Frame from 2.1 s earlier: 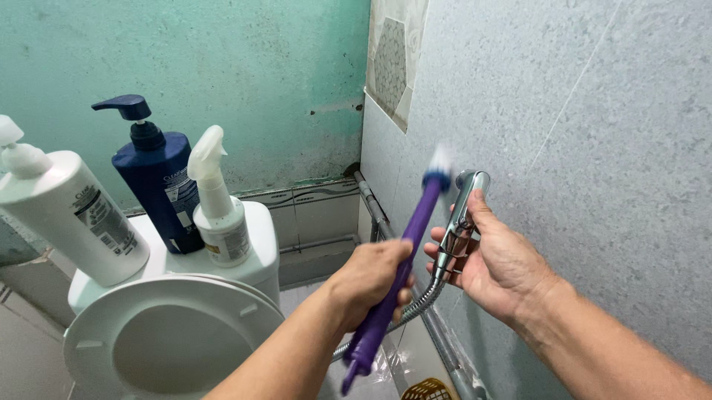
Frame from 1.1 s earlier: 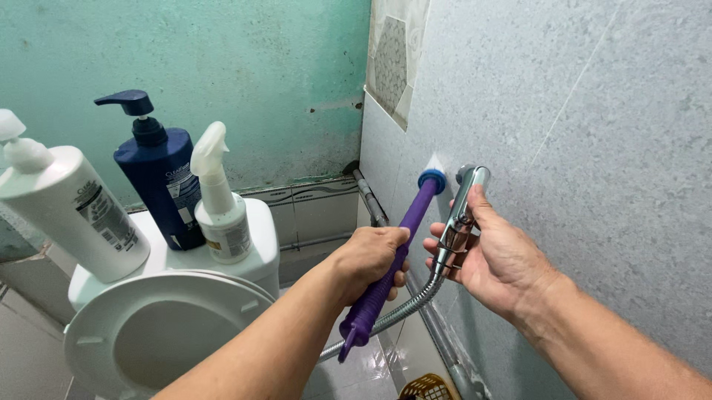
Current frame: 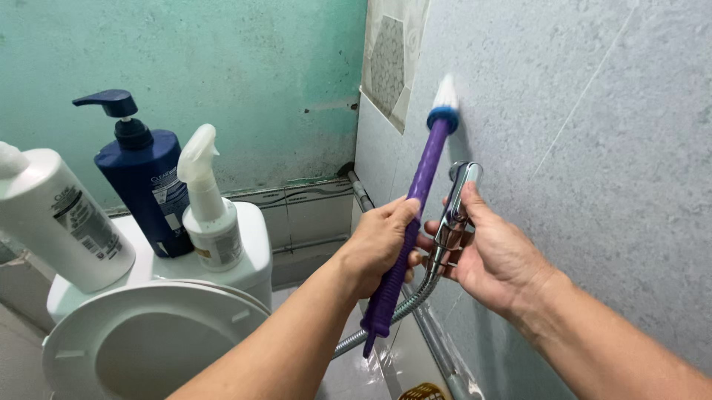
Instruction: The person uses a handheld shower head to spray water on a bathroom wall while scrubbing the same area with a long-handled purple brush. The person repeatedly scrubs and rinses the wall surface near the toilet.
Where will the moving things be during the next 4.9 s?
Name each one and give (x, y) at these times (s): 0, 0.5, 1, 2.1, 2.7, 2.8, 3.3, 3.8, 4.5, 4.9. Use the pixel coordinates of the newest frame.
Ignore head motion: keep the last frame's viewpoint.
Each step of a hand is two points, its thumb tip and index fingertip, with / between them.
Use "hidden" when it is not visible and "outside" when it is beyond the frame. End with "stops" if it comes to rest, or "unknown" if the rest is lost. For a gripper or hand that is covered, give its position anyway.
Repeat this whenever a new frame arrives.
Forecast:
purple long-handled brush: (414, 203) (393, 218) (387, 254) (382, 327) (387, 334) (371, 345) (384, 310) (390, 288) (398, 249) (394, 240)
chrome handheld sprayer with hose: (453, 212) (446, 208) (438, 215) (460, 266) (463, 277) (465, 282) (473, 272) (463, 252) (454, 230) (451, 223)
left hand: (409, 206)/(420, 218) (395, 214)/(402, 229) (391, 242)/(401, 260) (380, 330)/(396, 326) (379, 336)/(391, 329) (381, 345)/(393, 341) (385, 319)/(397, 304) (396, 289)/(404, 300) (399, 249)/(410, 248) (395, 241)/(409, 247)
right hand: (470, 184)/(446, 210) (463, 180)/(439, 203) (454, 188)/(430, 212) (476, 237)/(446, 260) (481, 250)/(450, 276) (482, 251)/(448, 278) (496, 243)/(462, 270) (485, 225)/(455, 248) (470, 202)/(443, 228) (467, 197)/(443, 222)

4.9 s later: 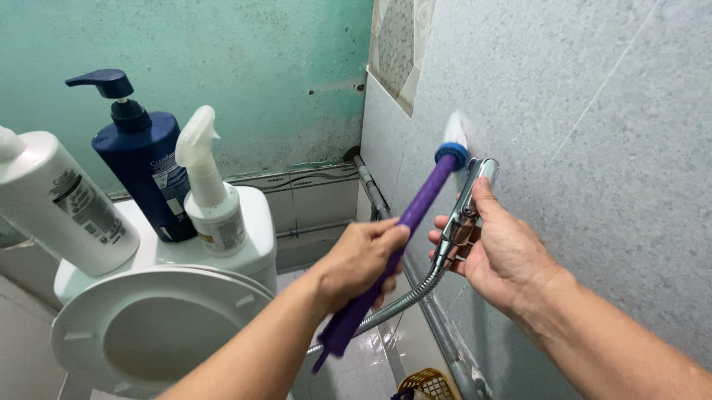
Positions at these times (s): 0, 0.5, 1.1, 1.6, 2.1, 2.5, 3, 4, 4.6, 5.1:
purple long-handled brush: (403, 228) (404, 207) (397, 228) (391, 258) (395, 243) (396, 229) (398, 233) (400, 280) (402, 314) (408, 305)
chrome handheld sprayer with hose: (465, 210) (462, 203) (459, 193) (454, 202) (447, 195) (441, 186) (447, 195) (444, 213) (464, 241) (471, 262)
left hand: (405, 229)/(419, 235) (408, 205)/(421, 214) (406, 220)/(410, 239) (394, 244)/(400, 259) (396, 229)/(400, 251) (397, 216)/(403, 233) (401, 211)/(406, 227) (407, 269)/(411, 289) (403, 306)/(406, 326) (405, 300)/(410, 315)
right hand: (483, 182)/(456, 209) (481, 175)/(459, 202) (477, 166)/(452, 191) (469, 172)/(449, 202) (461, 169)/(435, 196) (456, 161)/(432, 188) (457, 167)/(435, 194) (456, 185)/(434, 210) (477, 211)/(452, 239) (486, 234)/(454, 259)

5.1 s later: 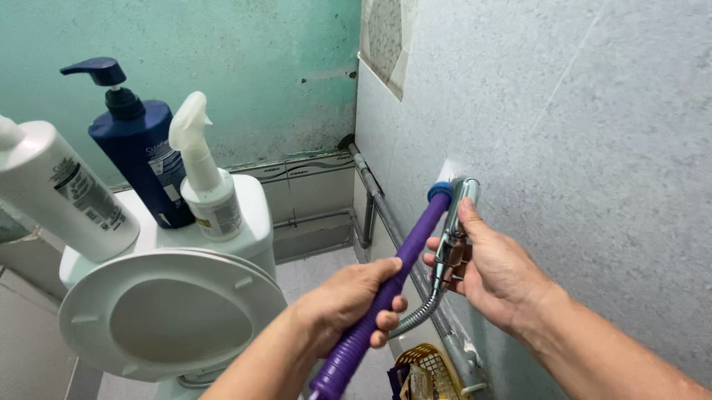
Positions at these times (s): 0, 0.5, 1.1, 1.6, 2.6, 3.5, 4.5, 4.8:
purple long-handled brush: (397, 272) (401, 286) (399, 247) (409, 226) (392, 227) (394, 206) (389, 198) (390, 197)
chrome handheld sprayer with hose: (455, 229) (464, 232) (465, 222) (469, 219) (454, 194) (441, 171) (433, 159) (432, 153)
left hand: (393, 267)/(399, 282) (403, 281)/(421, 291) (400, 241)/(417, 247) (409, 223)/(425, 236) (392, 217)/(403, 237) (392, 204)/(408, 216) (386, 195)/(396, 212) (389, 192)/(400, 206)
right hand: (469, 202)/(440, 227) (479, 206)/(446, 229) (484, 192)/(455, 222) (490, 192)/(463, 223) (468, 163)/(439, 192) (458, 145)/(428, 173) (449, 129)/(420, 159) (445, 124)/(418, 153)

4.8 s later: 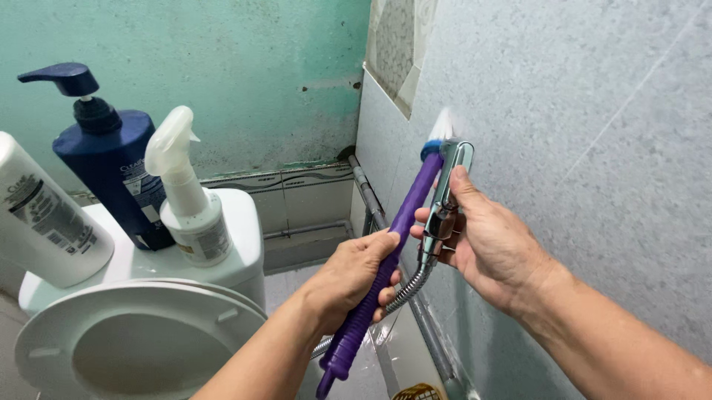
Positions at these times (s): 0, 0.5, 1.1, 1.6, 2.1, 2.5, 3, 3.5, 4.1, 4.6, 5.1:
purple long-handled brush: (393, 242) (386, 239) (386, 227) (382, 271) (388, 300) (394, 326) (392, 375) outside outside outside (412, 371)
chrome handheld sprayer with hose: (444, 199) (435, 192) (430, 189) (439, 210) (436, 240) (445, 272) (458, 305) (469, 327) (479, 356) (498, 350) (502, 326)
left hand: (392, 237)/(404, 253) (393, 225)/(402, 239) (392, 215)/(400, 227) (390, 255)/(394, 273) (396, 287)/(402, 309) (409, 309)/(417, 328) (414, 346)/(421, 372) outside outside outside (414, 369)/(418, 395)
right hand: (460, 169)/(427, 196) (453, 164)/(427, 193) (444, 161)/(419, 188) (453, 183)/(424, 210) (451, 212)/(424, 240) (462, 244)/(432, 268) (477, 277)/(446, 307) (489, 295)/(462, 326) (500, 325)/(462, 351) (531, 324)/(481, 340) (531, 305)/(476, 320)

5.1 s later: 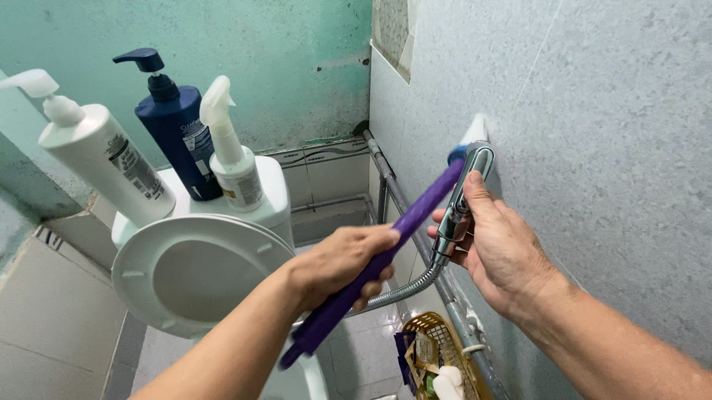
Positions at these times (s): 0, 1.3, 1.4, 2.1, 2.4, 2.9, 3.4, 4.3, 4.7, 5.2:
purple long-handled brush: (395, 236) (401, 172) (399, 185) (392, 196) (383, 224) (388, 190) (388, 153) (387, 161) (383, 198) (387, 204)
chrome handheld sprayer with hose: (461, 200) (453, 184) (453, 182) (454, 174) (450, 170) (446, 162) (445, 148) (441, 140) (436, 146) (437, 151)
left hand: (396, 232)/(400, 253) (397, 173)/(397, 201) (394, 188)/(396, 215) (392, 195)/(397, 219) (383, 221)/(390, 225) (392, 185)/(399, 206) (394, 149)/(404, 164) (395, 151)/(399, 167) (390, 191)/(401, 202) (396, 196)/(408, 208)
right hand: (477, 176)/(445, 203) (468, 155)/(442, 186) (470, 155)/(443, 181) (469, 146)/(442, 175) (466, 143)/(435, 169) (461, 134)/(437, 162) (460, 123)/(437, 150) (452, 115)/(433, 145) (449, 121)/(425, 146) (451, 127)/(427, 153)

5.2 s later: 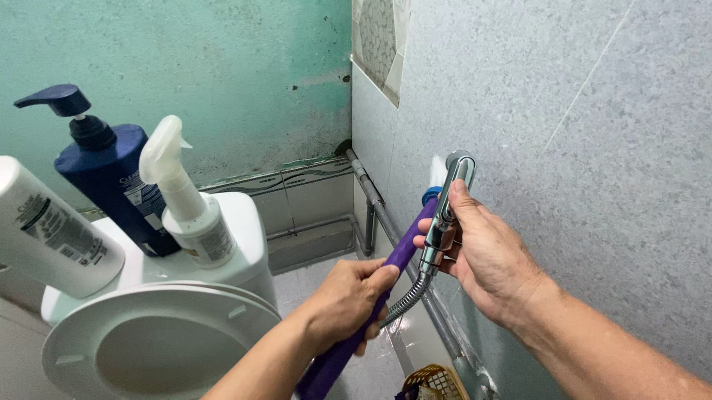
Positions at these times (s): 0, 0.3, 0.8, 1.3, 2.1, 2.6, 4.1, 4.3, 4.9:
purple long-handled brush: (385, 274) (385, 288) (388, 259) (392, 232) (393, 229) (384, 243) (389, 269) (376, 247) (382, 231)
chrome handheld sprayer with hose: (446, 211) (450, 219) (458, 227) (456, 225) (457, 215) (456, 219) (453, 219) (446, 217) (411, 218)
left hand: (397, 268)/(411, 276) (391, 283)/(403, 288) (400, 254)/(411, 260) (402, 228)/(415, 241) (395, 233)/(406, 239) (397, 231)/(407, 246) (397, 261)/(407, 276) (406, 249)/(388, 217) (440, 245)/(439, 258)
right hand: (463, 184)/(433, 211) (468, 189)/(434, 215) (477, 196)/(443, 221) (478, 195)/(442, 223) (475, 186)/(445, 214) (478, 185)/(449, 215) (471, 189)/(437, 214) (465, 189)/(432, 215) (462, 193)/(425, 215)

